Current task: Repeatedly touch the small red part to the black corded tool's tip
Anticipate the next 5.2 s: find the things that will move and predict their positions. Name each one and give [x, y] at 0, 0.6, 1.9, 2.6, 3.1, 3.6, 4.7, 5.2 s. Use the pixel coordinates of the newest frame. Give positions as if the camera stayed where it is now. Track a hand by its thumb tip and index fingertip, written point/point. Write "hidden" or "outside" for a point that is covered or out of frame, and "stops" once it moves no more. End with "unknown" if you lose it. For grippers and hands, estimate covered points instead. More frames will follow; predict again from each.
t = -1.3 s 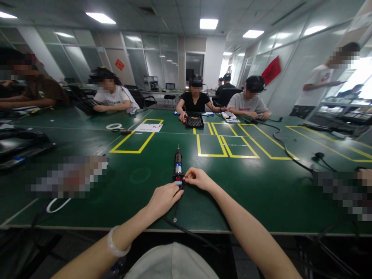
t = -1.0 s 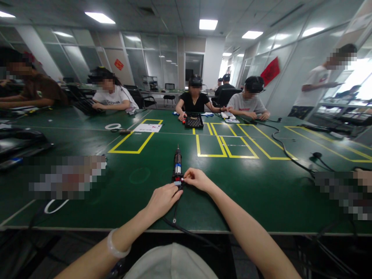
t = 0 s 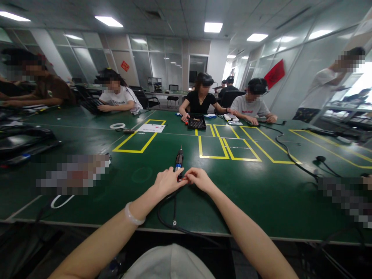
black corded electric screwdriver: [178, 163] [170, 155] [148, 148] [148, 148] [147, 148] [154, 154] [174, 167] [172, 164]
small red part: hidden hidden [176, 158] [185, 174] [184, 175] [183, 175] [179, 180] hidden
left hand: [188, 180]/[183, 169] [170, 169]/[170, 157] [172, 157]/[177, 158] [186, 176]/[185, 174] [148, 160]/[141, 157] [162, 169]/[157, 171] [176, 192]/[173, 196] [175, 179]/[174, 169]
right hand: [188, 176]/[186, 178] [190, 174]/[189, 175] [189, 174]/[189, 176] [186, 175]/[187, 175] [186, 178]/[187, 175] [185, 177]/[186, 175] [182, 183]/[181, 181] [179, 183]/[181, 181]

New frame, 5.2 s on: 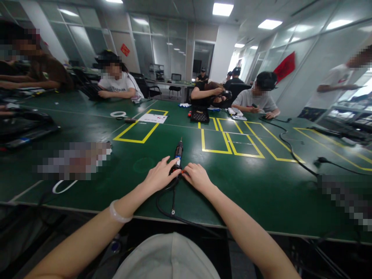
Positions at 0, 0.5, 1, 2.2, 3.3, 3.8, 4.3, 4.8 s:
black corded electric screwdriver: [178, 156] [177, 153] [157, 139] [148, 139] [148, 139] [146, 138] [155, 144] [182, 157]
small red part: hidden hidden hidden [177, 152] [190, 170] stops
left hand: [179, 171]/[178, 160] [178, 172]/[181, 161] [158, 153]/[159, 144] [178, 149]/[177, 152] [179, 161]/[178, 157] [143, 150]/[137, 157] [163, 160]/[158, 162] [184, 182]/[179, 183]
right hand: [183, 175]/[185, 174] [187, 176]/[183, 173] [189, 174]/[187, 173] [192, 169]/[191, 170] [191, 171]/[192, 169] [190, 170]/[192, 169] [190, 170]/[191, 167] [191, 172]/[193, 169]

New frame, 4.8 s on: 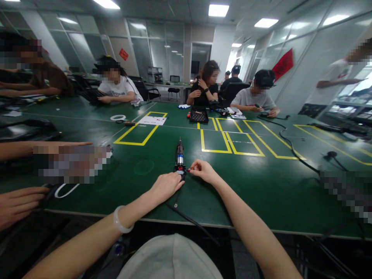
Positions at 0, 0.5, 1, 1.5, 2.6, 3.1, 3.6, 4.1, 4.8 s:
black corded electric screwdriver: [180, 157] [184, 161] [185, 159] [184, 156] [150, 138] [152, 138] [148, 142] [148, 142] [155, 145]
left hand: [183, 182]/[179, 184] [185, 187]/[181, 187] [184, 173]/[179, 173] [192, 174]/[188, 161] [154, 149]/[150, 143] [159, 144]/[156, 145] [189, 171]/[190, 168] [184, 165]/[183, 161] [164, 158]/[159, 162]

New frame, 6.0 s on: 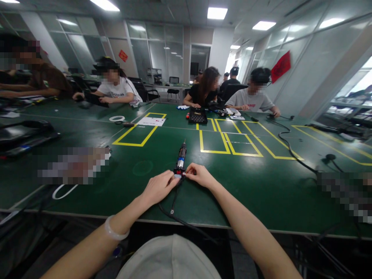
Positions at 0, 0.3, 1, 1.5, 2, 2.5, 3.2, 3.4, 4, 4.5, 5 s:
black corded electric screwdriver: [181, 160] [181, 160] [169, 148] [147, 140] [145, 140] [145, 140] [145, 140] [142, 143] [162, 153] [178, 161] [176, 161]
left hand: [178, 179]/[176, 180] [183, 179]/[182, 164] [169, 164]/[170, 152] [149, 151]/[145, 143] [159, 143]/[158, 146] [186, 171]/[187, 169] [156, 149]/[154, 144] [140, 152]/[133, 159] [171, 171]/[165, 176] [181, 186]/[176, 190] [180, 186]/[176, 190]
right hand: [186, 175]/[187, 174] [185, 175]/[185, 174] [193, 172]/[187, 170] [191, 172]/[187, 171] [190, 171]/[187, 171] [189, 167]/[189, 170] [187, 172]/[189, 171] [187, 173]/[188, 171] [186, 171]/[189, 170] [185, 177]/[188, 174] [184, 176]/[184, 173]

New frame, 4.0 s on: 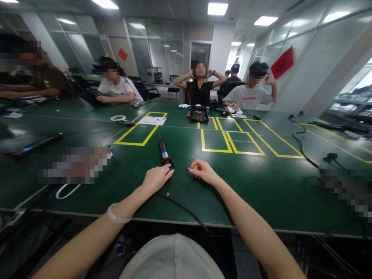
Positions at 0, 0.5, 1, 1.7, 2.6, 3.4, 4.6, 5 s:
black corded electric screwdriver: [164, 153] [181, 161] [179, 161] [180, 159] [154, 139] [141, 138] [141, 138] [139, 141]
left hand: [173, 171]/[167, 176] [183, 186]/[179, 190] [183, 186]/[178, 189] [183, 176]/[182, 162] [156, 150]/[152, 141] [158, 142]/[156, 143] [183, 170]/[184, 164] [140, 153]/[132, 158]
right hand: [189, 171]/[192, 169] [188, 177]/[191, 174] [186, 175]/[187, 172] [189, 177]/[182, 168] [195, 175]/[187, 165] [191, 173]/[187, 166] [189, 172]/[191, 170] [189, 174]/[191, 169]

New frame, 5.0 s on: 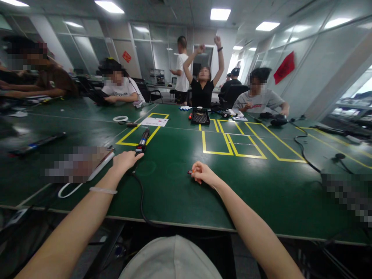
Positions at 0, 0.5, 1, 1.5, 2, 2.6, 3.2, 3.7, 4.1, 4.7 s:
black corded electric screwdriver: [142, 142] [156, 146] [182, 161] [187, 163] [186, 160] [178, 154] [151, 139] stops
small red part: [190, 172] [191, 168] [191, 173] [187, 176] hidden hidden hidden hidden [187, 163] [188, 172]
left hand: [143, 154]/[135, 158] [166, 160]/[160, 164] [183, 186]/[178, 189] [184, 186]/[180, 191] [189, 177]/[186, 163] [179, 171]/[177, 158] [153, 149]/[147, 141] [159, 141]/[158, 144] [186, 163]/[187, 160] [191, 177]/[189, 176]
right hand: [191, 176]/[193, 170] [192, 170]/[195, 168] [192, 176]/[194, 173] [189, 180]/[190, 176] [193, 179]/[187, 175] [197, 176]/[189, 172] stops

